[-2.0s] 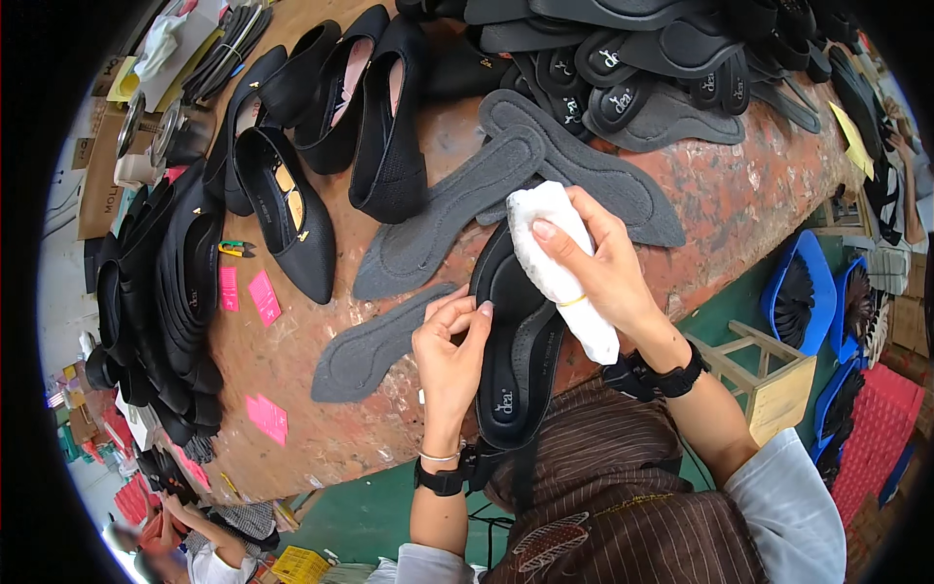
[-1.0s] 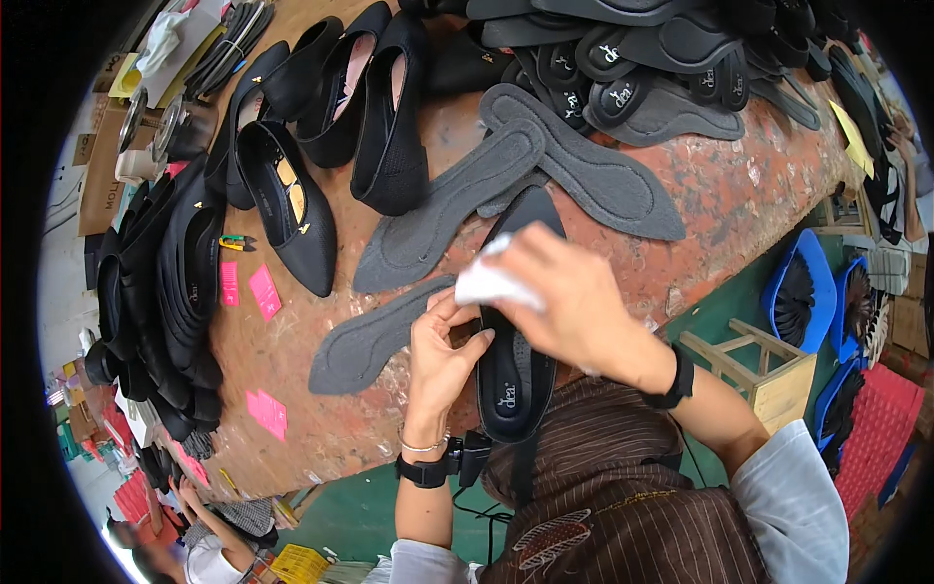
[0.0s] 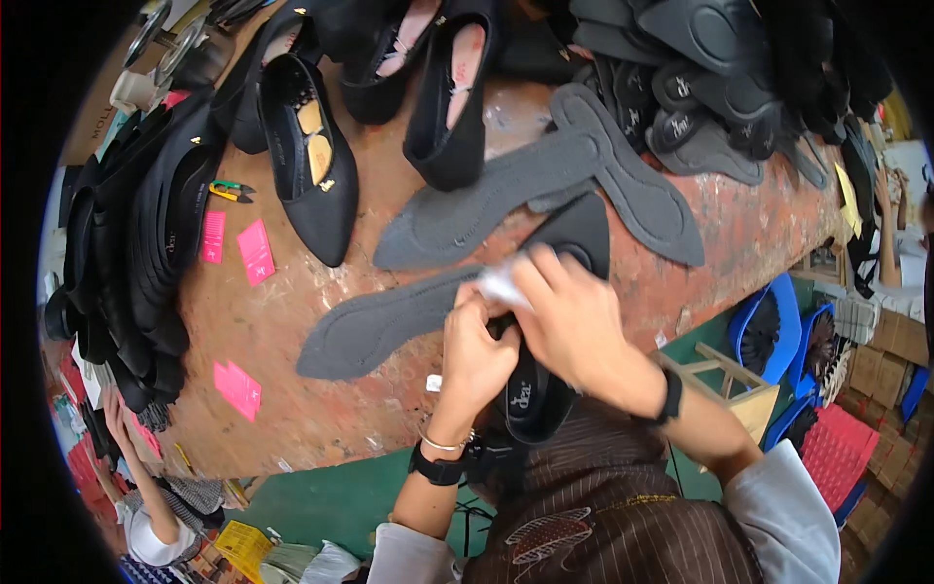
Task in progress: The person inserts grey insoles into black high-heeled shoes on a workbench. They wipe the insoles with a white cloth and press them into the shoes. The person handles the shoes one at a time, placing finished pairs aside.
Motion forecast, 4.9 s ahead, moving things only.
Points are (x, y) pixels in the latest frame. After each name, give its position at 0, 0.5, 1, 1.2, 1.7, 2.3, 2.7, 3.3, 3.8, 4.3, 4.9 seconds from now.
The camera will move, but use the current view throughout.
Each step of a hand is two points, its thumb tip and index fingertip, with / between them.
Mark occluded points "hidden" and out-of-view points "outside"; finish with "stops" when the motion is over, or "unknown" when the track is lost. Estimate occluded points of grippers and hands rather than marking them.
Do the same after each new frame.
rolled white cloth: (504, 285) (501, 271) (513, 300) (492, 250) (545, 226) (629, 255) (566, 285) (592, 291) (574, 296) (547, 260) (655, 190)
grey padded insole: (543, 328) (547, 329) (546, 324) (547, 329) (531, 323) (536, 305) (536, 317) (536, 320) (532, 318) (532, 321) (541, 298)
left hand: (510, 325)/(515, 290) (516, 320)/(516, 285) (513, 328)/(517, 290) (516, 320)/(516, 287) (510, 325)/(515, 286) (506, 305)/(506, 288) (487, 330)/(509, 280) (478, 339)/(515, 288) (474, 343)/(504, 281) (475, 335)/(501, 277) (492, 315)/(513, 271)
right hand: (523, 307)/(518, 279) (514, 285)/(506, 250) (524, 316)/(516, 282) (509, 275)/(503, 245) (544, 176)/(550, 165) (616, 241)/(621, 207) (530, 326)/(516, 316) (565, 320)/(542, 312) (544, 314)/(532, 306) (528, 280)/(513, 264) (663, 147)/(651, 128)

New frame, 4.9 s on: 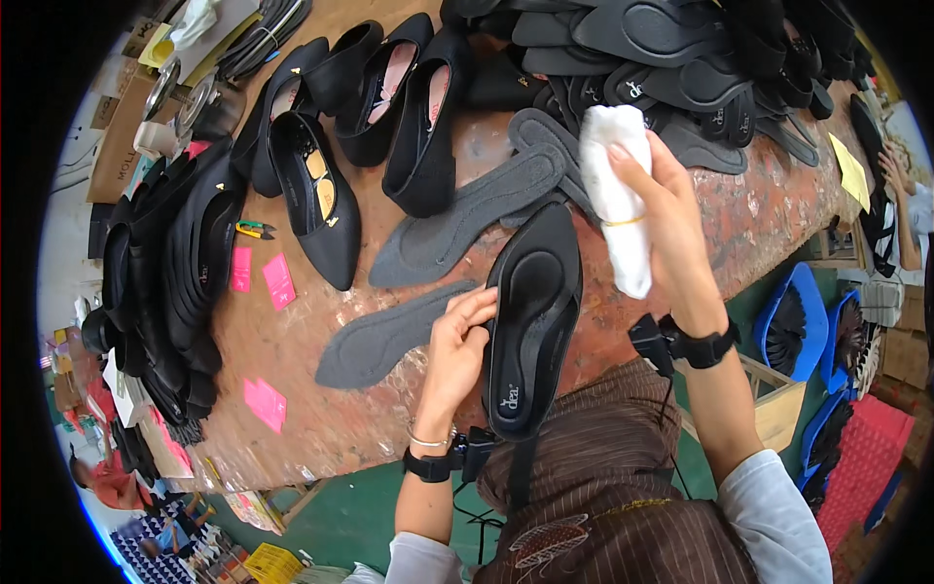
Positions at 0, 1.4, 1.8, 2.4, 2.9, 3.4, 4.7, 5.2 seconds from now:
rolled white cloth: (619, 197) (203, 179) (155, 89) stops
black pointed shoe: (531, 321) (544, 279) (539, 306) (554, 295) (570, 298) (570, 297) (233, 258) (233, 258)
grey padded insole: (527, 314) (537, 278) (534, 302) (545, 321) (558, 332) (561, 326) hidden (234, 276)
black pointed shoe: (428, 124) (428, 124) (428, 124) (428, 124) (428, 124) (428, 124) (428, 124) (512, 331)
grey padded insole: (566, 164) (566, 164) (566, 164) (566, 164) (566, 164) (566, 164) (658, 235) (671, 262)
left hand: (482, 332)/(499, 291) (179, 180)/(199, 158) (209, 149)/(193, 134) (580, 395)/(487, 342) (584, 397)/(509, 336) (587, 396)/(509, 336) (374, 222)/(323, 182) (458, 411)/(449, 411)
right hand: (604, 154)/(596, 138) (551, 233)/(564, 183) (539, 260)/(548, 227) (564, 333)/(540, 300) (566, 315)/(556, 275) (574, 305)/(578, 250) (654, 219)/(659, 195) (687, 320)/(673, 245)

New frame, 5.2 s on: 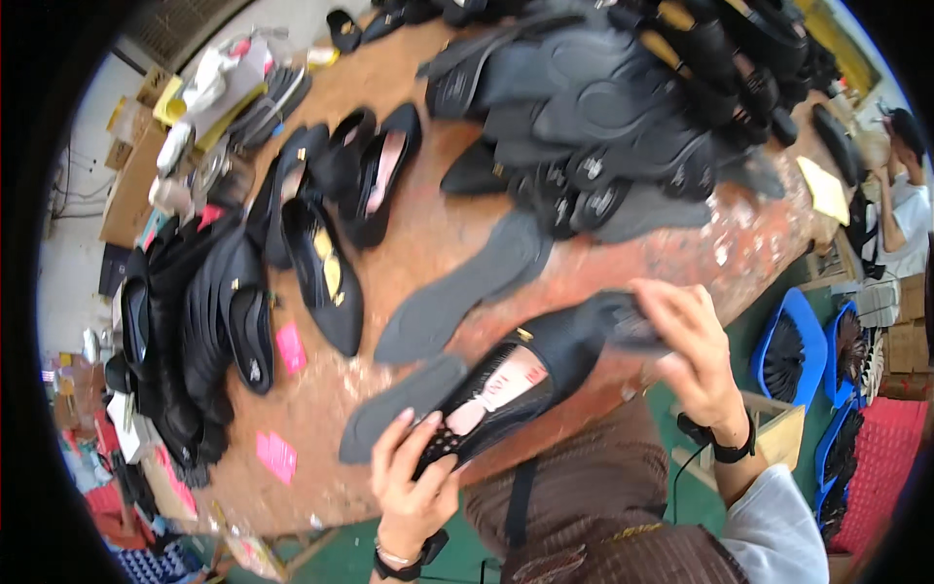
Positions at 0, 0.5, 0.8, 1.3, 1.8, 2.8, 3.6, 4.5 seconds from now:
black pointed shoe: (504, 387) (501, 419) (497, 423) (501, 415) (538, 357) (549, 351) (118, 383) (138, 321)
grey padded insole: (628, 321) (533, 421) (527, 421) (516, 405) (542, 408) hidden hidden (142, 335)
black pointed shoe with yellow inside: (324, 273) (324, 273) (324, 273) (324, 273) (324, 273) (324, 273) (324, 273) (476, 414)
grey padded insole: (397, 406) (397, 406) (397, 406) (397, 406) (397, 406) (397, 406) (400, 409) (664, 328)
left hand: (458, 458)/(449, 457) (500, 485)/(394, 465) (497, 489)/(409, 447) (470, 461)/(441, 448) (577, 464)/(560, 445) (571, 465)/(564, 455) (149, 451)/(133, 435) (556, 421)/(513, 396)
right hand: (654, 367)/(638, 303) (480, 473)/(459, 455) (478, 473)/(457, 455) (503, 454)/(484, 439) (567, 434)/(564, 421) (555, 364)/(542, 333) (495, 385)/(486, 373) (748, 369)/(699, 320)

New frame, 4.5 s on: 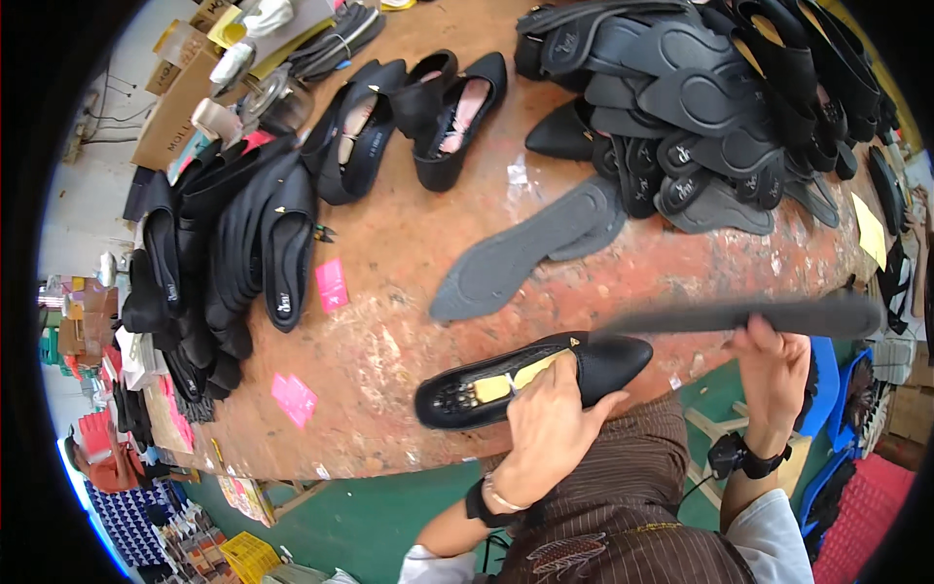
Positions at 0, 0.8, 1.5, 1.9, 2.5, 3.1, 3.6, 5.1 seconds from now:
black pointed shoe with yellow inside: (528, 380) (547, 377) (546, 377) (545, 373) (580, 341) (585, 339) (585, 343) (182, 246)
grey padded insole: (744, 315) (563, 383) (570, 377) (550, 358) (574, 375) (582, 366) (579, 375) (187, 240)
black pointed shoe: (423, 92) (423, 92) (423, 92) (423, 92) (423, 92) (423, 92) (423, 92) (486, 393)
grey padded insole: (514, 254) (514, 254) (514, 254) (514, 254) (514, 254) (514, 254) (514, 254) (571, 342)
left hand: (606, 397)/(570, 366) (525, 446)/(414, 396) (489, 420)/(469, 392) (546, 439)/(514, 408) (590, 453)/(583, 428) (598, 445)/(589, 425) (583, 457)/(583, 430) (458, 445)/(446, 431)
right hand: (799, 371)/(763, 318) (517, 430)/(496, 405) (496, 439)/(472, 419) (578, 321)/(575, 303) (581, 356)/(575, 315) (590, 360)/(595, 306) (597, 362)/(582, 331) (598, 384)/(595, 300)

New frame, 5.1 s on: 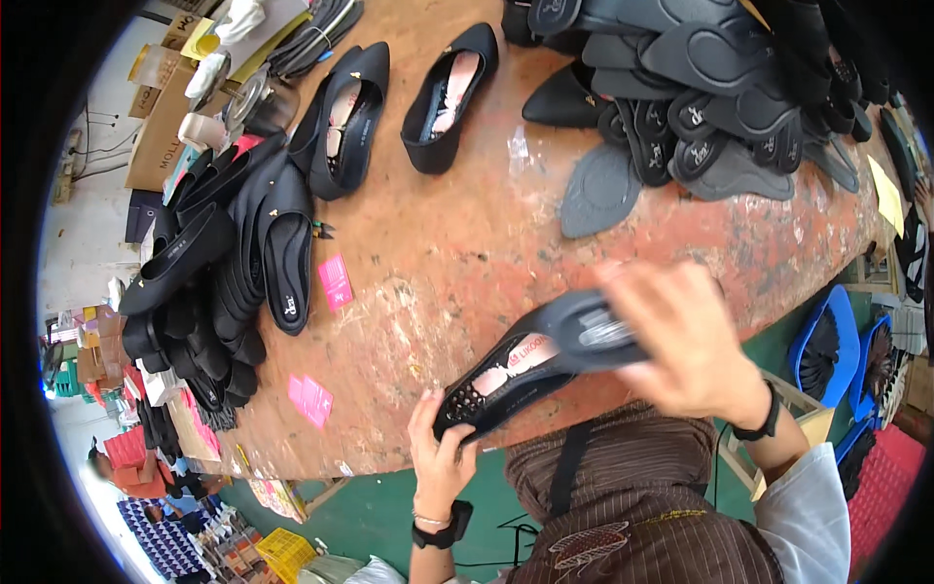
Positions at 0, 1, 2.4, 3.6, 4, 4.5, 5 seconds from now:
black pointed shoe: (504, 380) (530, 360) (567, 313) (428, 324) (160, 237) (193, 204) (193, 204)
grey padded insole: (587, 328) (552, 354) (565, 353) hidden hidden hidden hidden
black pointed shoe: (448, 96) (448, 96) (448, 96) (448, 96) (448, 96) (462, 96) (553, 382)
grey padded insole: hidden hidden hidden (733, 54) (733, 54) (743, 46) (742, 256)
left hand: (478, 436)/(464, 423) (492, 430)/(449, 390) (591, 430)/(585, 396) (418, 464)/(402, 428) (197, 242)/(165, 214) (447, 170)/(434, 153) (481, 438)/(481, 426)
right hand: (618, 373)/(610, 282) (496, 439)/(468, 420) (565, 328)/(555, 297) (703, 171)/(687, 165) (759, 79)/(749, 92) (764, 58)/(750, 57) (728, 295)/(726, 217)

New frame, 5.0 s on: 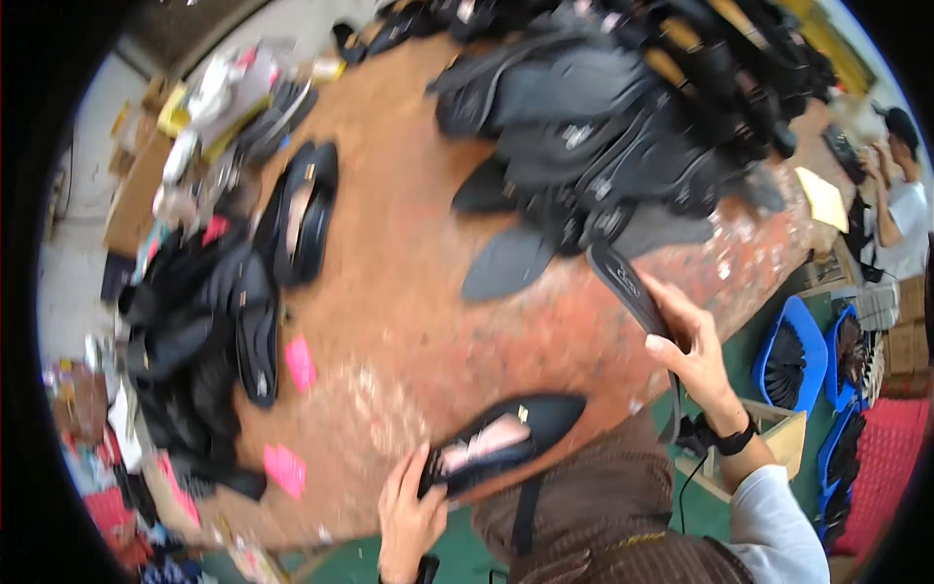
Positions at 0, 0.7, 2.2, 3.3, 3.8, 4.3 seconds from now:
black pointed shoe: (499, 442) (482, 451) (501, 375) (498, 376) (455, 407) hidden
grey padded insole: (642, 314) (510, 439) (504, 411) (509, 410) (455, 429) hidden
grey padded insole: hidden (629, 157) (629, 157) (629, 157) (629, 157) (648, 173)
left hand: (443, 498)/(441, 487) (494, 509)/(385, 478) (558, 474)/(542, 459) (560, 469)/(542, 462) (476, 510)/(465, 490) unknown
right hand: (639, 347)/(635, 278) (480, 478)/(456, 462) (525, 412)/(500, 384) (501, 389)/(492, 359) (531, 366)/(512, 359) (703, 153)/(693, 156)

